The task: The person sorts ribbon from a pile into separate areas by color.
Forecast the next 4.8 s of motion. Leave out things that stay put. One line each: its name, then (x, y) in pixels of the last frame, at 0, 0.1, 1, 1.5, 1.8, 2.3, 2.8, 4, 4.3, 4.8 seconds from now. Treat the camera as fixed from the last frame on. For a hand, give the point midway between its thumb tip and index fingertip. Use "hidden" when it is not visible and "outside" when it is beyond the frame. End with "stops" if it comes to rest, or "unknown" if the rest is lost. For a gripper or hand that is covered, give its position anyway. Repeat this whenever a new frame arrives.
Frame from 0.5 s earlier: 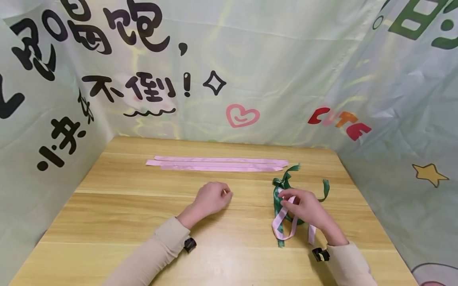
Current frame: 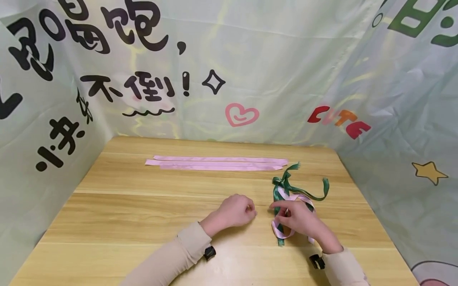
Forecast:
pink satin ribbon: (288, 198) (288, 198) (289, 200) (289, 200) (288, 200) (286, 198) (283, 206) (275, 209) stops
left hand: (260, 215) (264, 218) (277, 228) (278, 228) (279, 228) (274, 225) (274, 212) (267, 213) (265, 212) (263, 211)
right hand: (276, 215) (276, 216) (279, 222) (280, 225) (280, 229) (282, 218) (278, 207) (270, 211) stops

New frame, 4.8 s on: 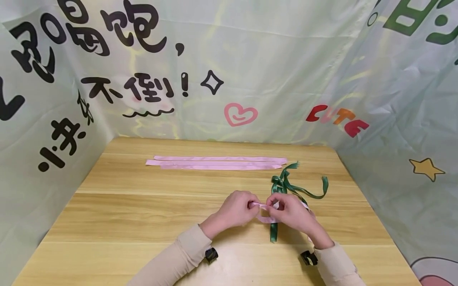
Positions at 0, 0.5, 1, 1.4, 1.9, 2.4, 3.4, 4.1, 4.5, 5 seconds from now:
pink satin ribbon: (270, 207) (266, 203) (261, 201) (256, 198) (246, 187) (242, 186) (231, 177) (229, 178) stops
left hand: (262, 209) (248, 202) (233, 197) (221, 190) (201, 183) (185, 178) (169, 175) (164, 174) stops
right hand: (271, 210) (273, 206) (274, 203) (268, 201) (271, 193) (273, 192) (271, 181) (271, 181) (266, 181) (270, 184)

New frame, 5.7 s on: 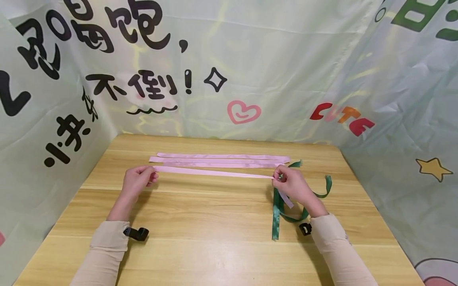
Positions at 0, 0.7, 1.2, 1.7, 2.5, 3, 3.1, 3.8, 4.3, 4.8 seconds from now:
pink satin ribbon: (226, 174) (223, 173) (222, 172) (220, 171) (213, 168) stops
left hand: (157, 171) (153, 170) (152, 168) (151, 167) (143, 167) (141, 167) (141, 167) (143, 167) (145, 165) (150, 164)
right hand: (278, 181) (278, 180) (280, 178) (284, 180) (288, 177) (284, 177) (285, 177) (293, 172) (291, 165) (289, 160)

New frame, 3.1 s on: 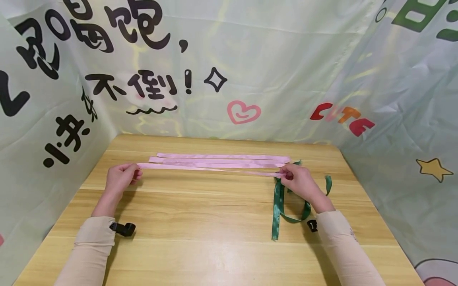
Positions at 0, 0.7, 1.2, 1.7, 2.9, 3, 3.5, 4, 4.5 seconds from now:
left hand: (141, 167) (143, 167) (145, 165) (150, 164) (155, 172) (155, 172) (150, 164) (151, 161) (189, 168)
right hand: (286, 177) (293, 172) (291, 165) (289, 160) (292, 166) (293, 166) (297, 166) (301, 165) (286, 177)

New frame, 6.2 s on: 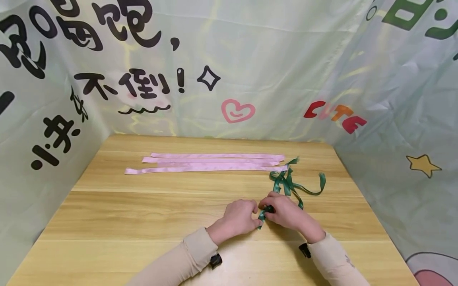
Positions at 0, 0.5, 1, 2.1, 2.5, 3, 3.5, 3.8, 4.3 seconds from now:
green satin ribbon: (276, 188) (275, 189) (278, 192) (230, 197) (220, 194) (215, 193) (217, 197) stops
left hand: (263, 220) (262, 219) (242, 215) (183, 198) (171, 197) (163, 196) (165, 200) stops
right hand: (267, 213) (268, 214) (268, 211) (277, 204) (275, 201) (268, 201) (270, 203) stops

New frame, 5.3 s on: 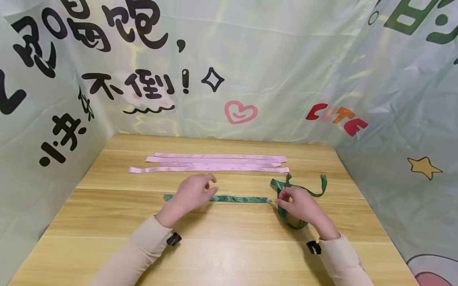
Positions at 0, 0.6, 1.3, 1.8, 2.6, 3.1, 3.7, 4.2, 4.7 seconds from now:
green satin ribbon: (301, 225) (282, 209) (281, 210) (281, 210) (274, 210) (277, 204) (273, 197) (257, 191) (244, 191)
left hand: (220, 187) (268, 206) (282, 215) (282, 219) (274, 217) (275, 205) (253, 193) (233, 188) (210, 189)
right hand: (283, 203) (283, 217) (288, 221) (288, 216) (280, 213) (283, 211) (281, 198) (271, 196) (269, 197)

